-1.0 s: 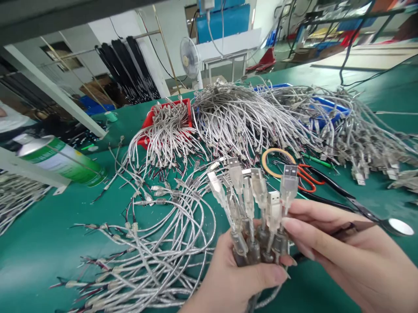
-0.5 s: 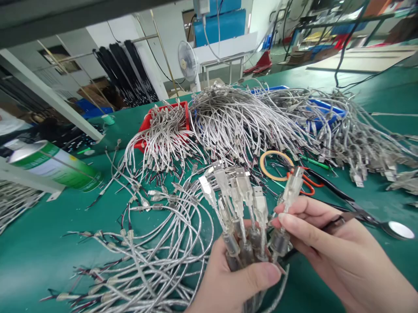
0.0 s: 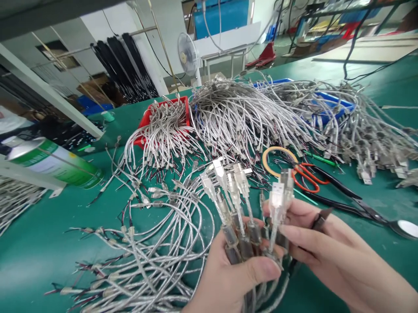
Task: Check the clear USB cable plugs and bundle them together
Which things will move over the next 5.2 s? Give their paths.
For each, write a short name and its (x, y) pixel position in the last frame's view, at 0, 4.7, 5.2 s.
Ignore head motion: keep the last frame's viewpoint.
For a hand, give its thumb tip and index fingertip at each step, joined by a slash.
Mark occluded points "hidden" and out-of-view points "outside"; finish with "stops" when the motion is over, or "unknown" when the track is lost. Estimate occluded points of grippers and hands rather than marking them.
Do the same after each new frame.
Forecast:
bundle of clear USB cables: (240, 230) (231, 228) (228, 229)
small bunch of clear USB cables: (278, 222) hidden (294, 230)
thin dark trimming blade: (318, 224) hidden (330, 230)
left hand: (287, 266)/(261, 228) (264, 236)/(256, 239) (260, 236)/(268, 243)

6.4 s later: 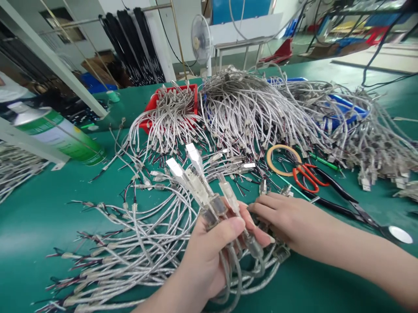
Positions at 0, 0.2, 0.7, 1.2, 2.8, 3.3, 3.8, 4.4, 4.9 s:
bundle of clear USB cables: (217, 211) (223, 212) (227, 213) (228, 213) (229, 218) (227, 212) stops
small bunch of clear USB cables: (273, 239) (275, 238) (280, 225) stops
left hand: (245, 217)/(248, 215) (254, 221)/(251, 217) (256, 219)/(243, 210) (257, 222)/(248, 213) (260, 226)/(252, 221) (256, 221)/(251, 215) (252, 218)/(248, 214) (253, 219)/(249, 215) (255, 220)/(250, 216)
right hand: (273, 217)/(257, 220) (266, 219)/(258, 223) (286, 192)/(269, 166) (281, 223)/(265, 209) (274, 232)/(264, 221) unknown

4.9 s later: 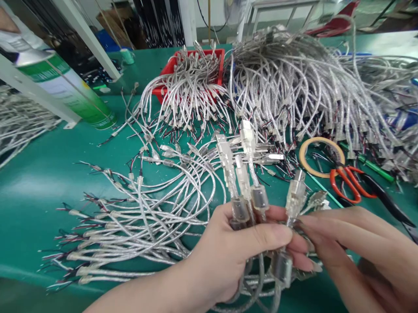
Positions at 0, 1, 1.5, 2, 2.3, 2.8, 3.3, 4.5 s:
left hand: (296, 229)/(282, 219) (317, 254)/(280, 223) (316, 259)/(283, 224) (296, 225)/(281, 217) (293, 222)/(283, 218) (296, 225)/(282, 218) (301, 231)/(284, 225) (299, 231)/(286, 221)
right hand: (294, 244)/(294, 224) (308, 243)/(294, 233) unknown

